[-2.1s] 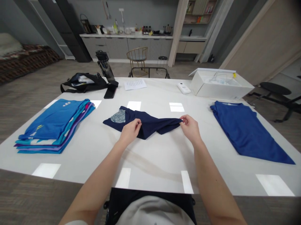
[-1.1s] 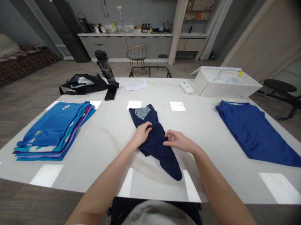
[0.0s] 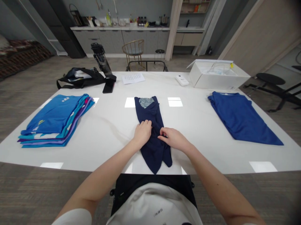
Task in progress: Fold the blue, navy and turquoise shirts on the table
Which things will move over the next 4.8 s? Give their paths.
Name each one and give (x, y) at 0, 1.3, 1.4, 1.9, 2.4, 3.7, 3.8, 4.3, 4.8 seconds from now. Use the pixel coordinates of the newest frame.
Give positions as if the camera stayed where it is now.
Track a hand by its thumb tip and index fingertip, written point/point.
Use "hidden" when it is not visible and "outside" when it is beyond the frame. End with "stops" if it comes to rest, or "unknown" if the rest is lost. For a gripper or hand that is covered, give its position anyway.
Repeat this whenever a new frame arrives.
navy T-shirt with patterned shoulders: (153, 133) (146, 135) (145, 134) (145, 134) (146, 134) (151, 123) (153, 119) (151, 111) (152, 109)
left hand: (150, 126)/(151, 126) (136, 106)/(135, 106) (127, 105)/(126, 105) (116, 115)/(112, 112) (133, 110)/(133, 106) (134, 96)/(133, 97) (135, 94)/(134, 94) (136, 86)/(136, 87) (143, 94)/(138, 90)
right hand: (159, 137)/(160, 136) (149, 117)/(152, 117) (152, 115)/(154, 117) (179, 115)/(181, 117) (163, 121)/(162, 116) (175, 96)/(176, 96) (175, 93)/(175, 93) (173, 87)/(174, 87) (170, 92)/(174, 89)

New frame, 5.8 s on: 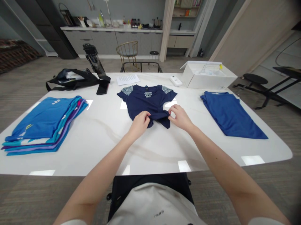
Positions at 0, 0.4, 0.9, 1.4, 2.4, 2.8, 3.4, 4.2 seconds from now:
navy T-shirt with patterned shoulders: (148, 104) (146, 111) (145, 110) (148, 118) (150, 122) (150, 124) stops
left hand: (147, 117)/(151, 116) (133, 133)/(138, 134) (139, 138)/(140, 134) (125, 148)/(134, 144) (110, 155)/(117, 150) (108, 164)/(116, 159) (109, 165)/(115, 160) (133, 137)/(136, 134)
right hand: (169, 116)/(168, 116) (163, 122)/(164, 112) (163, 117)/(163, 116) (182, 143)/(184, 146) (194, 151)/(194, 150) (195, 158)/(193, 158) (198, 156)/(192, 151) (175, 131)/(174, 131)

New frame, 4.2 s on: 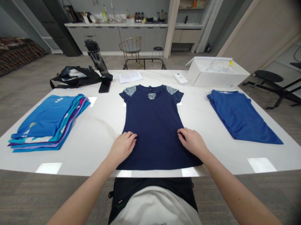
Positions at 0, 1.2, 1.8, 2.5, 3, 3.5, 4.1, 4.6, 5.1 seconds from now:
navy T-shirt with patterned shoulders: (153, 125) (154, 124) (159, 125) (152, 122) (152, 122) (147, 121) (148, 120) (147, 122) (147, 124)
left hand: (134, 138)/(137, 135) (135, 88)/(133, 85) (166, 85)/(168, 85) (151, 84)/(148, 86) (153, 90)/(152, 92) (141, 87)/(140, 84) (154, 115)/(158, 112) (170, 142)/(172, 139) (177, 149)/(178, 147)
right hand: (179, 133)/(177, 132) (176, 86)/(177, 87) (181, 90)/(182, 91) (160, 83)/(157, 83) (158, 86)/(157, 84) (156, 85)/(156, 81) (160, 114)/(159, 112) (173, 143)/(175, 139) (181, 148)/(180, 149)

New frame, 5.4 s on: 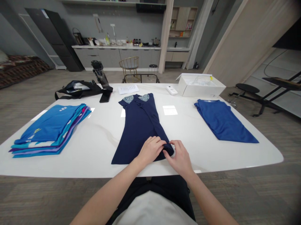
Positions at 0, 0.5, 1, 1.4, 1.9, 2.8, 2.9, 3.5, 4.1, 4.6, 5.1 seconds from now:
navy T-shirt with patterned shoulders: (142, 127) (141, 126) (141, 126) (141, 126) (142, 125) (142, 126) (142, 126) (143, 126) (144, 124) (144, 125) (145, 120)
left hand: (162, 145)/(166, 144) (147, 154)/(149, 154) (142, 155)/(146, 154) (142, 151)/(146, 149) (141, 157)/(145, 156) (143, 146)/(146, 147) (142, 135)/(144, 136) (141, 101)/(139, 99) (137, 98)/(137, 97) (123, 102)/(120, 104) (137, 85)/(138, 88)
right hand: (167, 150)/(169, 144) (169, 156)/(164, 154) (168, 160)/(162, 157) (164, 158)/(161, 152) (170, 159)/(166, 154) (163, 144)/(163, 145) (160, 133)/(160, 136) (150, 106)/(151, 108) (151, 96)/(153, 95) (135, 97)/(133, 95) (143, 92)/(143, 91)

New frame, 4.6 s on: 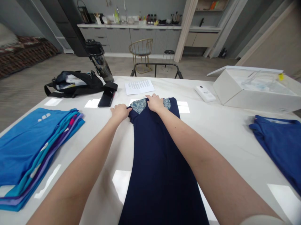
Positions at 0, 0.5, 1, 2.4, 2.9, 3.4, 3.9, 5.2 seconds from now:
navy T-shirt with patterned shoulders: (159, 149) (165, 150) (164, 149) (171, 166) (172, 174) (174, 181) (185, 206) (186, 216)
left hand: (131, 108)/(126, 111) (158, 89)/(157, 94) (155, 103)/(160, 99) (162, 157)/(158, 154) (160, 179)/(157, 172) (143, 211)/(142, 202) outside outside
right hand: (148, 102)/(146, 97) (161, 95)/(161, 94) (166, 110)/(169, 112) (167, 138)/(166, 137) (163, 157)/(160, 153) (157, 193)/(150, 182) (170, 212)/(163, 201) outside

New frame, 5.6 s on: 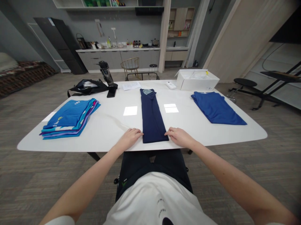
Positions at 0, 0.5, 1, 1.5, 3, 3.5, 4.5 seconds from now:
navy T-shirt with patterned shoulders: (152, 116) (152, 115) (150, 106) (149, 96) (149, 100) stops
left hand: (138, 136)/(144, 135) (141, 140)/(147, 141) (142, 111)/(143, 112) (142, 81)/(144, 82) (148, 95)/(149, 93) (147, 91)/(146, 89) (150, 103)/(149, 98)
right hand: (171, 135)/(164, 135) (171, 138)/(168, 139) (166, 112)/(165, 113) (157, 85)/(157, 86) (148, 92)/(147, 91) (147, 90)/(148, 89) (150, 102)/(150, 97)

